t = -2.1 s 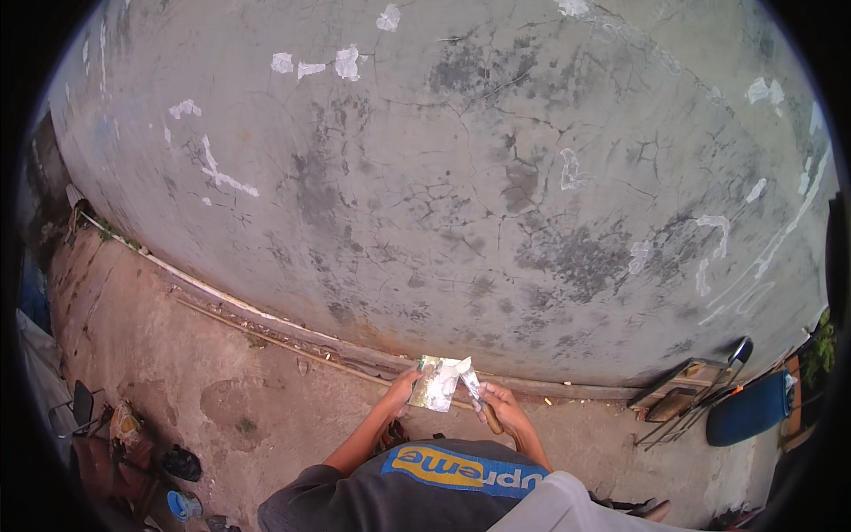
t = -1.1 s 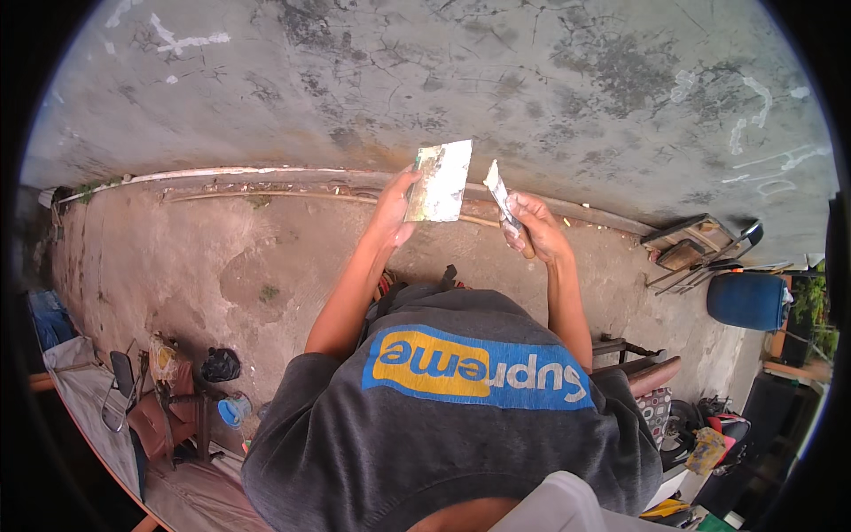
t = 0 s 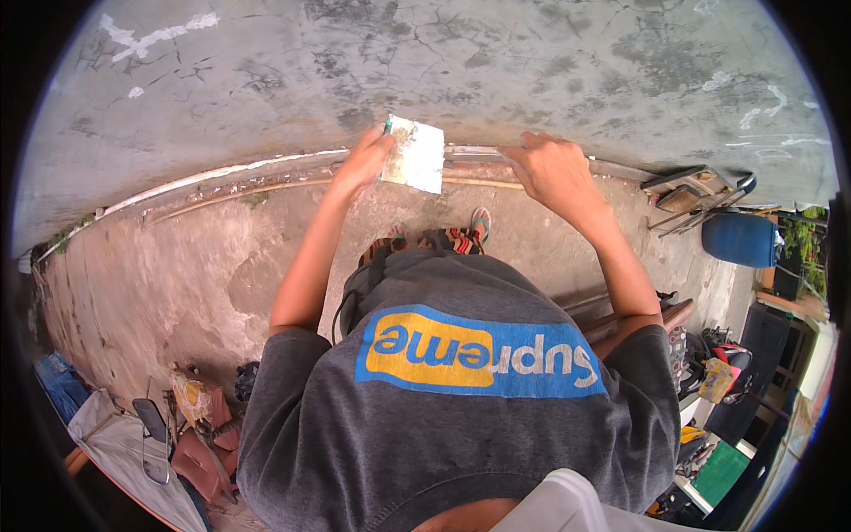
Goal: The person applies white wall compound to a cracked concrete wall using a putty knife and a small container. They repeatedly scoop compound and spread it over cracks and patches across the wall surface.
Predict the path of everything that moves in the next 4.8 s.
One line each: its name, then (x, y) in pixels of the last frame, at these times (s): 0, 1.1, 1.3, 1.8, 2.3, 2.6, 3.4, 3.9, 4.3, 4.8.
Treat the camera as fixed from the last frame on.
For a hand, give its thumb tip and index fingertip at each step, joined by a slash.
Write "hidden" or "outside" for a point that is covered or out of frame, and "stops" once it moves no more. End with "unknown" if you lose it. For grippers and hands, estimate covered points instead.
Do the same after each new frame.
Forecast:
wooden-handled putty knife: hidden (556, 62) (554, 29) (496, 101) (525, 90) (441, 46) outside outside outside outside
flat rectangular compound-smeared scraper plate: (414, 154) (353, 192) (360, 196) (361, 186) (363, 185) (364, 182) (350, 214) stops
left hand: (391, 137)/(396, 131) (333, 189)/(341, 182) (339, 195)/(347, 186) (339, 187)/(347, 177) (341, 175)/(358, 168) (339, 174)/(349, 169) (325, 213)/(337, 206) stops
right hand: (517, 160)/(510, 151) (563, 72)/(548, 47) (562, 31)/(550, 9) (504, 95)/(487, 85) (536, 85)/(520, 71) (460, 64)/(438, 35) outside (425, 18)/(392, 3) (445, 5)/outside (445, 9)/outside

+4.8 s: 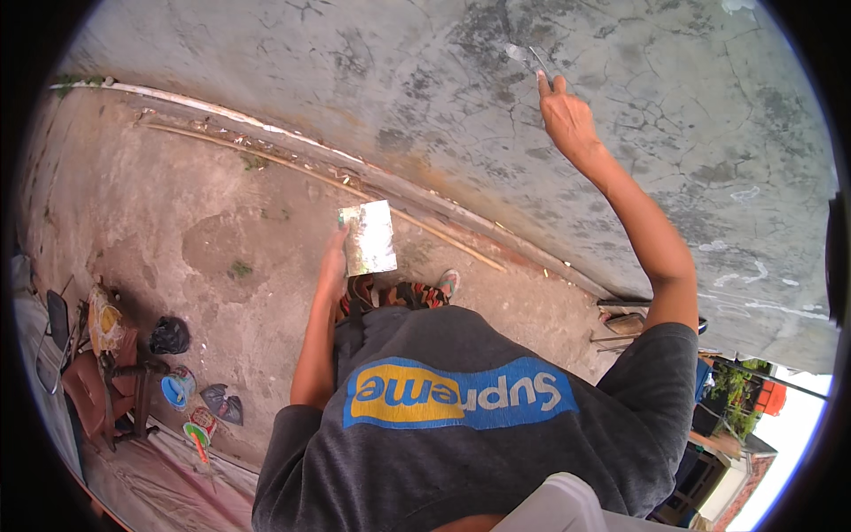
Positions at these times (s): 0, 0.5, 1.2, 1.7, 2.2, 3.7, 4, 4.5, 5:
wooden-handled putty knife: (544, 69) (547, 85) (537, 65) (530, 82) (520, 78) (507, 83) (496, 89) (431, 265) (481, 285)
flat rectangular compound-smeared scraper plate: (367, 238) (368, 239) (369, 239) (364, 238) (356, 247) (352, 254) (353, 252) (366, 227) (401, 244)
left hand: (348, 225)/(361, 224) (348, 226)/(359, 223) (350, 226)/(360, 224) (342, 227)/(352, 222) (332, 236)/(339, 234) (333, 243)/(342, 240) (333, 244)/(336, 239) (344, 223)/(349, 215) (386, 240)/(390, 227)
right hand: (557, 107)/(545, 74) (562, 121)/(545, 87) (566, 81)/(536, 61) (542, 118)/(530, 88) (506, 95)/(521, 74) (499, 91)/(516, 75) (485, 105)/(498, 86) (430, 269)/(430, 259) (486, 282)/(477, 278)

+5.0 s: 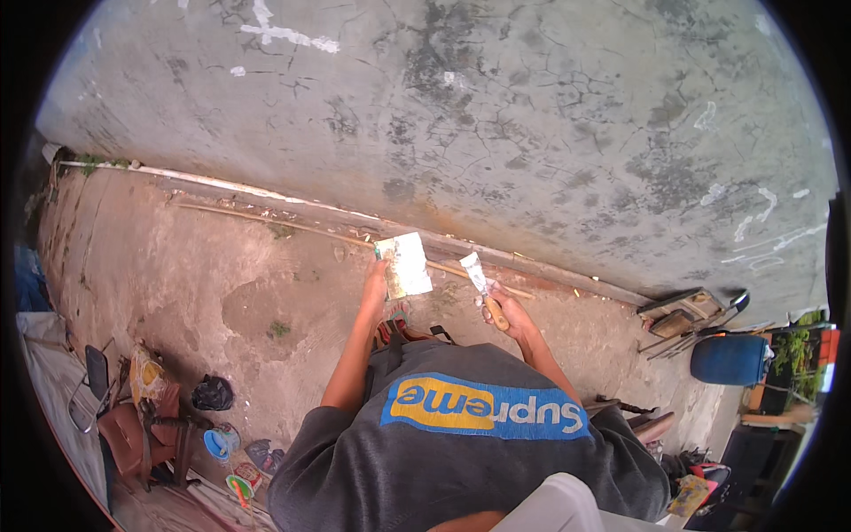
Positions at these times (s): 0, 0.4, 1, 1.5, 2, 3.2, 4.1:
wooden-handled putty knife: (485, 293) (526, 375) (526, 430) (532, 411) (544, 439) (541, 438) (644, 320)
flat rectangular compound-smeared scraper plate: (403, 266) (434, 323) (474, 342) (484, 341) (484, 336) (535, 331) (624, 277)
left hand: (387, 262)/(392, 255) (420, 316)/(434, 313) (467, 332)/(476, 333) (482, 330)/(488, 331) (481, 326)/(486, 327) (545, 318)/(539, 321) (630, 265)/(627, 265)
right hand: (488, 288)/(481, 288) (527, 370)/(518, 367) (523, 425)/(517, 430) (527, 405)/(524, 407) (538, 444)/(548, 440) (540, 441)/(535, 447) (642, 337)/(645, 324)

